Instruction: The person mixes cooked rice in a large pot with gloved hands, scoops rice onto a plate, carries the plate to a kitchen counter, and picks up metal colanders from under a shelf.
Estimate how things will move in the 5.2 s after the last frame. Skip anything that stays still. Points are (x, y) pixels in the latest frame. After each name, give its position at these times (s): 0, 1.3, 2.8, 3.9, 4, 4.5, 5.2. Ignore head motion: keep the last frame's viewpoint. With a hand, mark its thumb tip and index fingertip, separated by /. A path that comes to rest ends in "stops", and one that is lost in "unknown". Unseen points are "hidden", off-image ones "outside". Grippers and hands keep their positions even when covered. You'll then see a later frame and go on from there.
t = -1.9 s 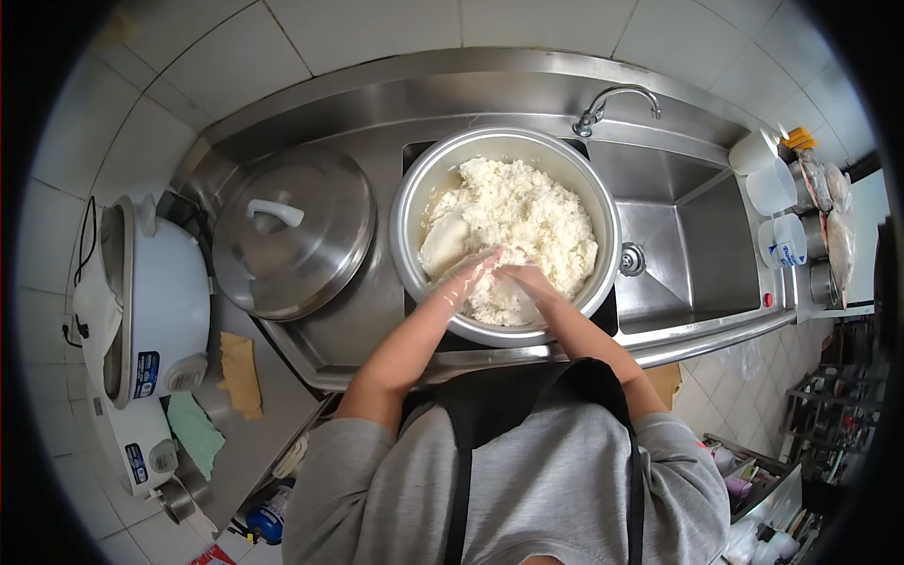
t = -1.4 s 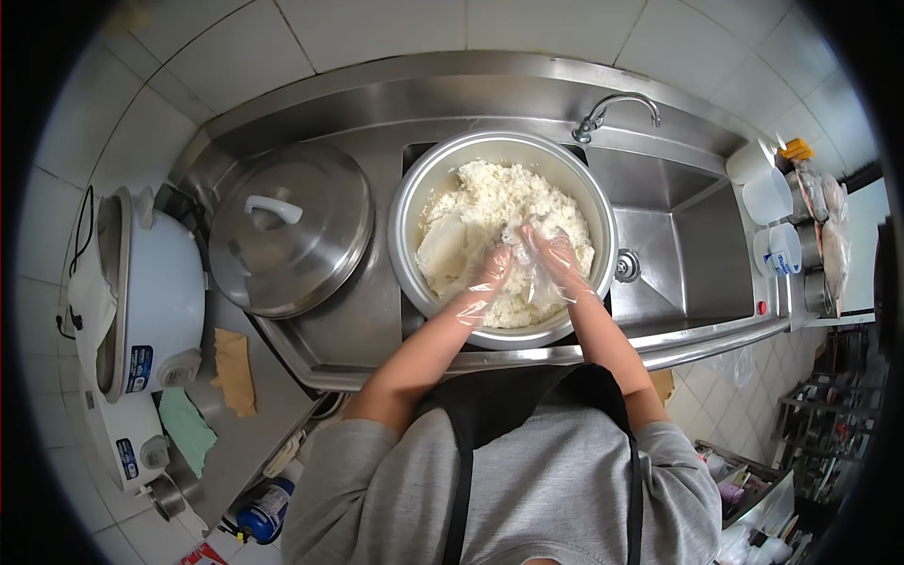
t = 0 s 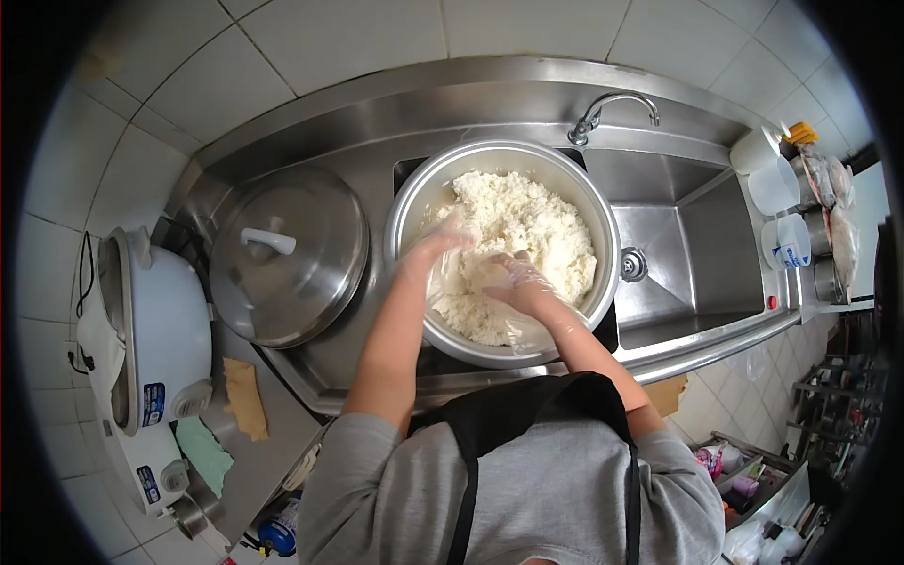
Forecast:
cooked white rice: (513, 251) (517, 256) (545, 267) (521, 257) (523, 259) (530, 263) (521, 258)
left hand: (475, 245)/(457, 212) (470, 282)/(460, 254) (487, 255)/(495, 252) (491, 278)/(497, 271) (506, 286)/(500, 270) (513, 270)/(515, 274) (495, 254)/(490, 238)
right hand: (489, 292)/(495, 263) (478, 282)/(483, 250) (503, 289)/(511, 244) (524, 283)/(522, 257) (523, 289)/(523, 265) (519, 287)/(524, 286) (507, 257)/(500, 257)

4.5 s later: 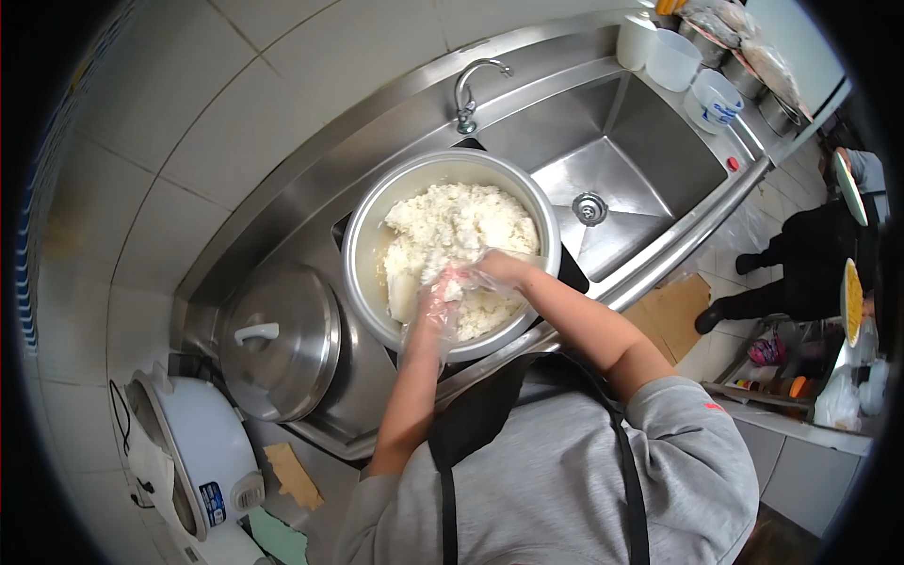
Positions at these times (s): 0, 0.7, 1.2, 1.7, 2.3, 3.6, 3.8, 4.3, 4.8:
cooked white rice: (460, 251) (454, 252) (444, 251) (452, 250) (448, 252) (443, 252) (440, 252) (431, 255) (420, 280)
left hand: (447, 264)/(456, 268) (425, 259)/(420, 249) (422, 252)/(390, 228) (423, 280)/(416, 287) (421, 289)/(425, 288) (462, 274)/(451, 252) (459, 268)/(451, 254) (426, 241)/(429, 245) (409, 233)/(393, 225)
right hand: (456, 275)/(468, 274) (440, 256)/(441, 261) (442, 251)/(441, 238) (441, 292)/(442, 285) (450, 285)/(449, 272) (468, 267)/(466, 228) (469, 271)/(460, 237) (435, 280)/(431, 241) (426, 250)/(428, 234)

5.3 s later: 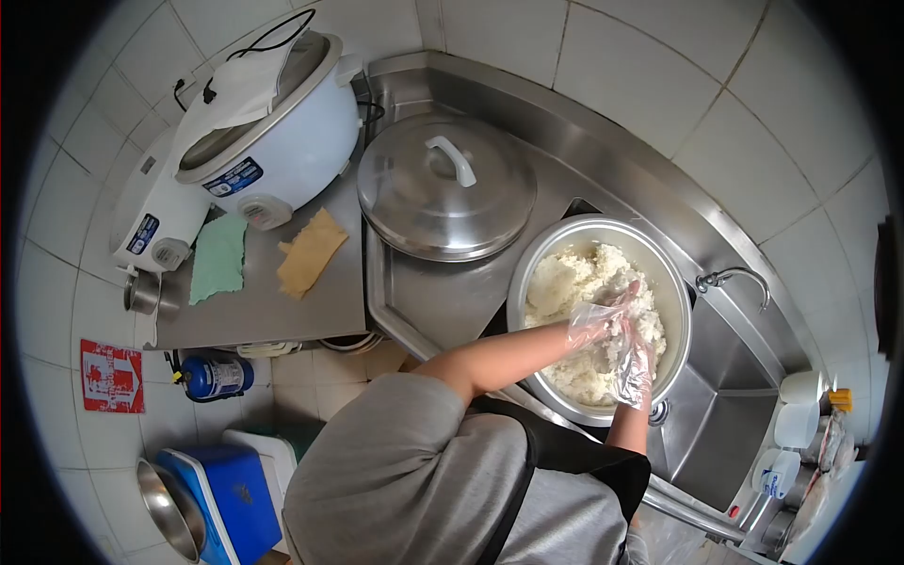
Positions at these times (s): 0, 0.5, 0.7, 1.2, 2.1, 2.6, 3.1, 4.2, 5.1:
cooked white rice: (593, 319) (599, 324) (601, 328) (603, 325) (604, 325) (621, 338) (632, 355) (618, 337) (616, 337)
left hand: (632, 297)/(631, 293) (628, 312)/(641, 300) (635, 311)/(642, 293) (577, 290)/(566, 272) (590, 320)/(587, 319) (594, 326)/(598, 313) (628, 306)/(635, 321) (609, 313)/(608, 321) (606, 308)/(598, 313)
right hand: (630, 323)/(626, 316) (629, 332)/(636, 325) (636, 327)/(648, 326) (611, 355)/(628, 353) (605, 355)/(605, 343) (621, 342)/(636, 327) (624, 326)/(631, 308) (566, 343)/(597, 327) (599, 332)/(617, 318)

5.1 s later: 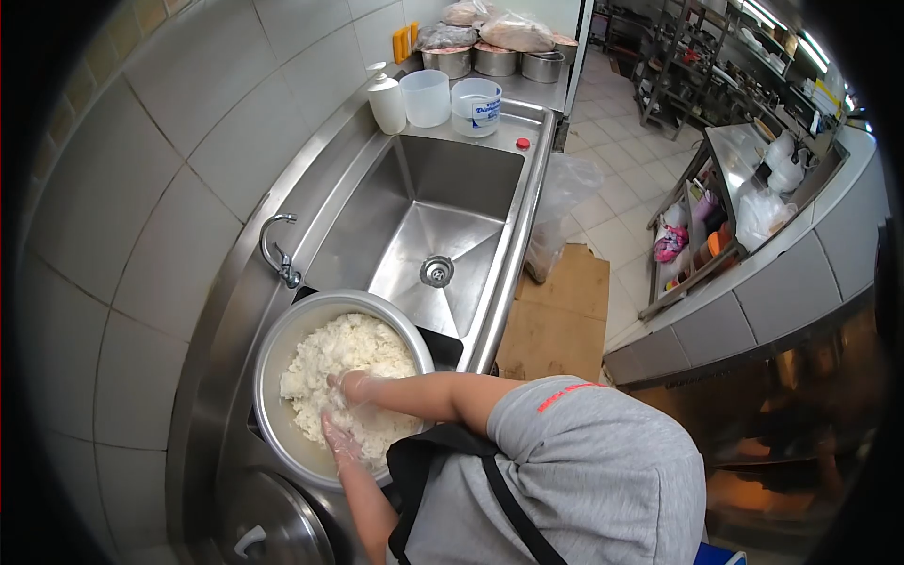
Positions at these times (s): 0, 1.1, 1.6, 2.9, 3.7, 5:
cooked white rice: (350, 383) (354, 392) (341, 396) (335, 400) (336, 401) (339, 407)
left hand: (321, 410)/(335, 402) (323, 413)/(314, 408) (325, 421)/(339, 419) (325, 431)/(333, 418) (336, 411)/(326, 408) (315, 423)/(325, 407)
right hand: (349, 403)/(333, 385) (300, 303)/(293, 262) (338, 404)/(335, 386) (320, 443)/(329, 433) (302, 413)/(305, 392) (302, 416)/(303, 412)

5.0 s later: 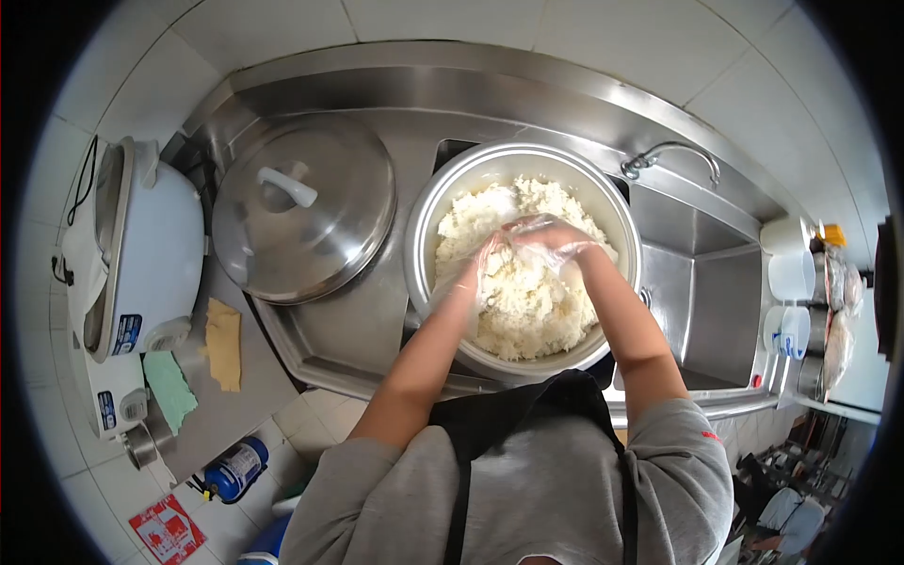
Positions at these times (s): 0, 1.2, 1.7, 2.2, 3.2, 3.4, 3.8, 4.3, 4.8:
cooked white rice: (523, 271) (540, 271) (541, 277) (539, 267) (540, 282) (536, 281) (531, 271) stops
left hand: (486, 236)/(503, 238) (518, 237)/(528, 241) (514, 245)/(513, 241) (524, 240)/(527, 246) (548, 239)/(545, 229) (528, 247)/(523, 233) (503, 263)/(507, 271) (528, 258)/(536, 262) (523, 242)/(525, 238)
right hand: (516, 244)/(507, 231) (554, 256)/(555, 254) (578, 283)/(585, 294) (526, 276)/(535, 250) (548, 237)/(544, 225) (567, 253)/(559, 248) (578, 291)/(577, 284) (546, 276)/(542, 262) (546, 243)/(531, 236)

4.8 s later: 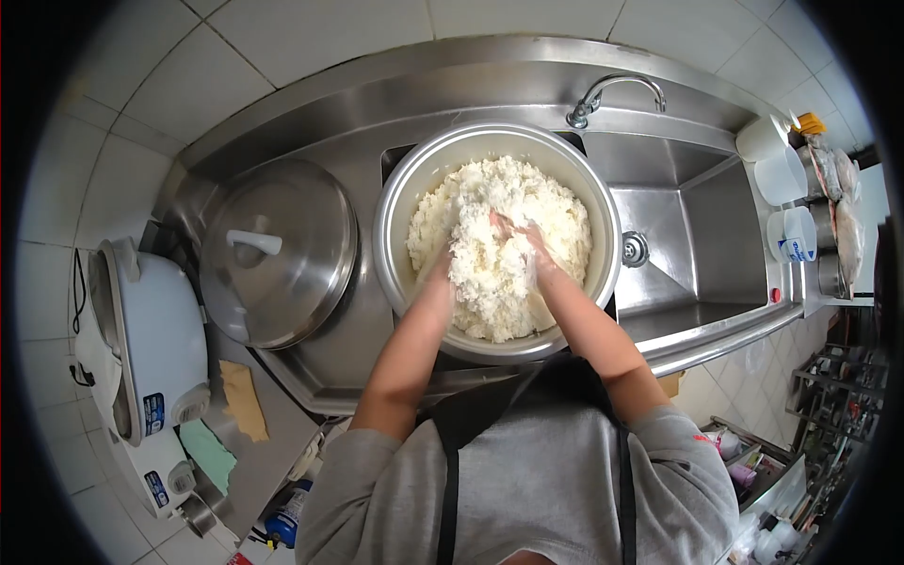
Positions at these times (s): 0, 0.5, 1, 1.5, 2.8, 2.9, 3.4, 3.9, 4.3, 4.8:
left hand: (483, 225)/(486, 221) (505, 231)/(503, 214) (506, 322)/(487, 294) (496, 261)/(509, 268) (476, 234)/(462, 204) (455, 232)/(440, 211) (447, 229)/(436, 225) (469, 187)/(461, 190) (476, 187)/(474, 197) (469, 158)/(509, 156)
right hand: (508, 218)/(493, 216) (516, 212)/(512, 196) (530, 324)/(542, 298) (526, 294)/(510, 282) (525, 212)/(528, 208) (544, 205)/(548, 206) (547, 186)/(543, 189) (532, 216)/(521, 198) (507, 198)/(502, 171) (492, 225)/(497, 198)

